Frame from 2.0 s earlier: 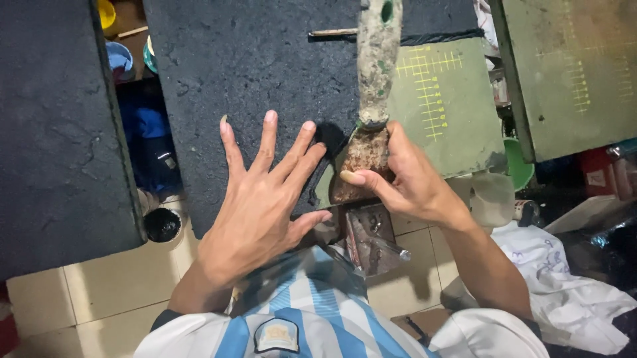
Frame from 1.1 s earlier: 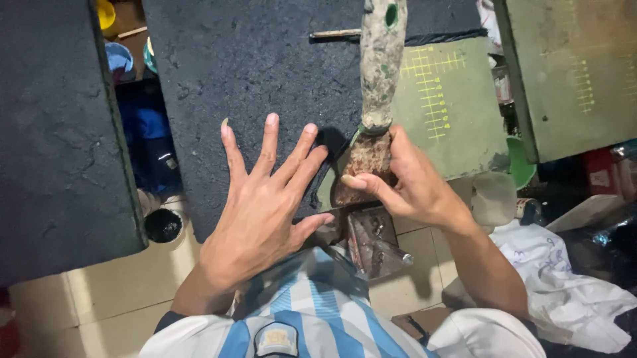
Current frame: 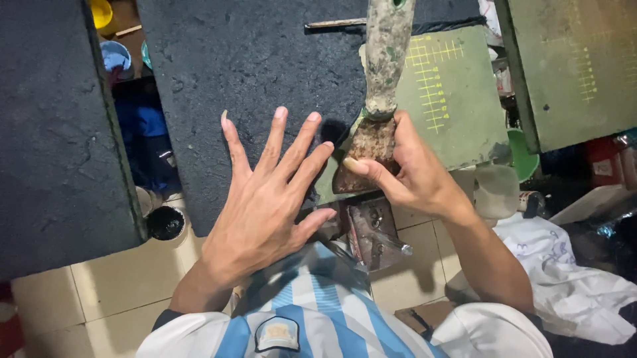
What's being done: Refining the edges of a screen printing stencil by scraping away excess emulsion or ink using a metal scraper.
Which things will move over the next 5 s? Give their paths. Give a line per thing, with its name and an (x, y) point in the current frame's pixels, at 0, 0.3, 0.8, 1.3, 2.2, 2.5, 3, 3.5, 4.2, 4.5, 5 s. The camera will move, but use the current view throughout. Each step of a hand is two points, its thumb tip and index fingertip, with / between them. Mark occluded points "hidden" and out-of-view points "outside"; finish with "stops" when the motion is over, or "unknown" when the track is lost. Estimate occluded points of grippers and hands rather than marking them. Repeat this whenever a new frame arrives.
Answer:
rusty metal scraper with paint-crusted green handle: (380, 101) (420, 87) (479, 71) (505, 71) (544, 173) (466, 208) (439, 200) (414, 207) stops
left hand: (334, 212)/(331, 141) (336, 209)/(332, 180) (337, 194)/(334, 206) (341, 217)/(348, 216) (384, 243)/(384, 225) (289, 181)/(319, 164) (330, 196)/(327, 160) (302, 173)/(311, 139) (288, 170)/(310, 139) (284, 170)/(312, 139) (281, 172)/(311, 137)
right hand: (356, 163)/(366, 131) (381, 147)/(394, 111) (436, 131)/(436, 108) (454, 135)/(451, 122) (493, 170)/(468, 145) (413, 207)/(387, 191) (386, 193)/(369, 183) (358, 186)/(347, 176) (359, 189)/(347, 182) (355, 198)/(345, 187) (356, 188)/(345, 184)

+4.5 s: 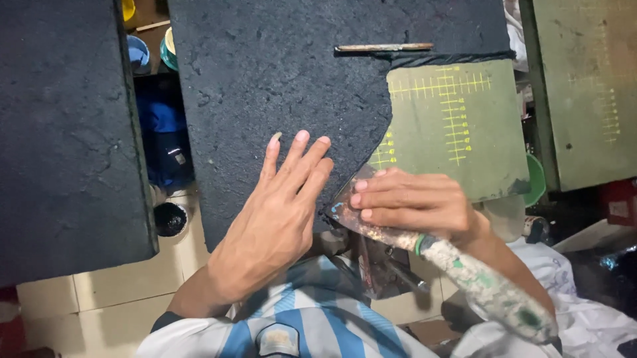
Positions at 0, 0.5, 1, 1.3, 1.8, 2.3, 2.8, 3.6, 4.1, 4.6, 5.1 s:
rusty metal scraper with paint-crusted green handle: (430, 248) (433, 247) (440, 237) (424, 240) (432, 235) (455, 229) (429, 226) (435, 228) (454, 216) (456, 218) (429, 231)
left hand: (301, 194)/(332, 164) (298, 195)/(331, 162) (334, 201)/(332, 163) (338, 209)/(336, 162) (324, 199)/(335, 162) (333, 201)/(334, 166) (339, 204)/(339, 161) (354, 226)/(345, 165) (346, 224)/(349, 187) (337, 212)/(335, 188) (346, 213)/(325, 190)
right hand: (371, 229)/(362, 218) (374, 220)/(363, 215) (387, 212)/(371, 199) (376, 207)/(361, 195) (373, 198)/(367, 189) (419, 208)/(388, 188) (394, 198)/(368, 183) (383, 178)/(373, 170) (401, 192)/(384, 183) (403, 199)/(388, 177) (379, 193)/(365, 185)

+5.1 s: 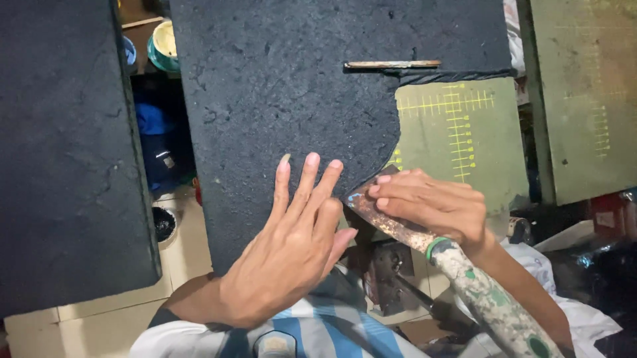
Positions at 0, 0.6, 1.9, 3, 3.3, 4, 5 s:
rusty metal scraper with paint-crusted green handle: (442, 254) (434, 265) (449, 277) (448, 272) (448, 276) (443, 276) (444, 272)
left hand: (354, 233)/(333, 209) (320, 229)/(329, 212) (323, 216)/(333, 211) (321, 212)/(333, 207) (312, 212)/(332, 209) stops
right hand: (390, 214)/(375, 205) (370, 232)/(361, 223) (376, 253)/(373, 245) (377, 251)/(368, 244) (375, 252)/(373, 242) (371, 250)/(370, 242) (369, 252)/(369, 244)

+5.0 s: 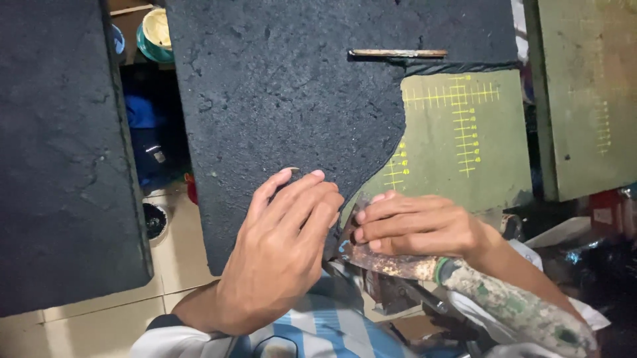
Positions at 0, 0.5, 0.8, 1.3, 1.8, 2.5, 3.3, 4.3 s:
rusty metal scraper with paint-crusted green handle: (452, 272) (448, 276) (531, 270) (475, 188) (435, 152) (437, 154) (435, 153) (444, 160)
left hand: (319, 211)/(337, 206) (319, 207)/(337, 204) (323, 217)/(341, 212) (324, 253)/(341, 231) (327, 257)/(329, 230) (327, 254)/(324, 229) stops
right hand: (373, 250)/(373, 242) (370, 249)/(371, 243) (411, 236)/(431, 227) (396, 216)/(396, 186) (381, 203)/(437, 144) (392, 202)/(481, 131) (379, 200)/(416, 146) (392, 203)/(424, 146)

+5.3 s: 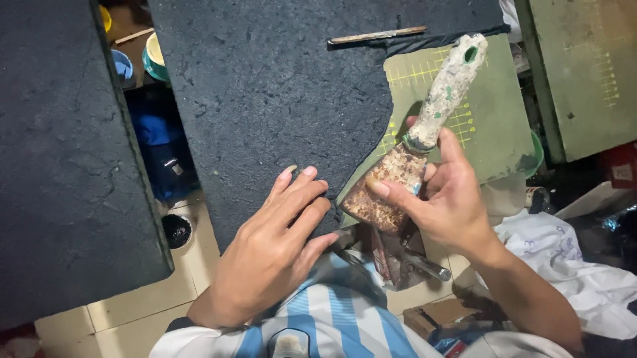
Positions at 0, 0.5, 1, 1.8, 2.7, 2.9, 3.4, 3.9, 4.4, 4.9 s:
rusty metal scraper with paint-crusted green handle: (422, 136) (441, 131) (420, 130) (420, 132) (422, 126) (416, 127) (420, 124) (424, 124) (417, 129) (420, 135)
right hand: (378, 187)/(422, 124) (393, 177)/(423, 118) (372, 183)/(399, 123) (378, 179)/(402, 131) (383, 175)/(416, 130) (382, 178)/(436, 122) (388, 176)/(442, 122) (382, 174)/(414, 155) (384, 176)/(400, 124) (385, 179)/(412, 137)

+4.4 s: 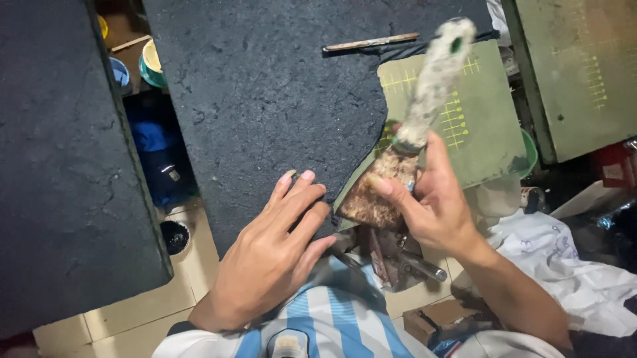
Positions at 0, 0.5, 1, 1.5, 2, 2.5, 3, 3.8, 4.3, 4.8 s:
rusty metal scraper with paint-crusted green handle: (412, 133) (415, 138) (403, 142) (429, 127) (470, 158) (479, 160) (451, 236) (443, 232) (426, 238) (448, 226)
left hand: (332, 238)/(328, 215) (333, 239)/(328, 213) (341, 240)/(326, 213) (346, 242)/(338, 223) (332, 218)/(327, 219) (325, 183)/(322, 192) (325, 206)/(325, 204) (319, 205)/(320, 199) (316, 200)/(317, 199) (312, 196)/(315, 198)
right hand: (380, 179)/(395, 128) (381, 182)/(407, 140) (369, 189)/(385, 150) (381, 169)/(408, 122) (408, 194)/(447, 154) (410, 192)/(435, 166) (393, 228)/(382, 216) (377, 211)/(367, 201) (361, 204)/(351, 193) (373, 204)/(368, 190)

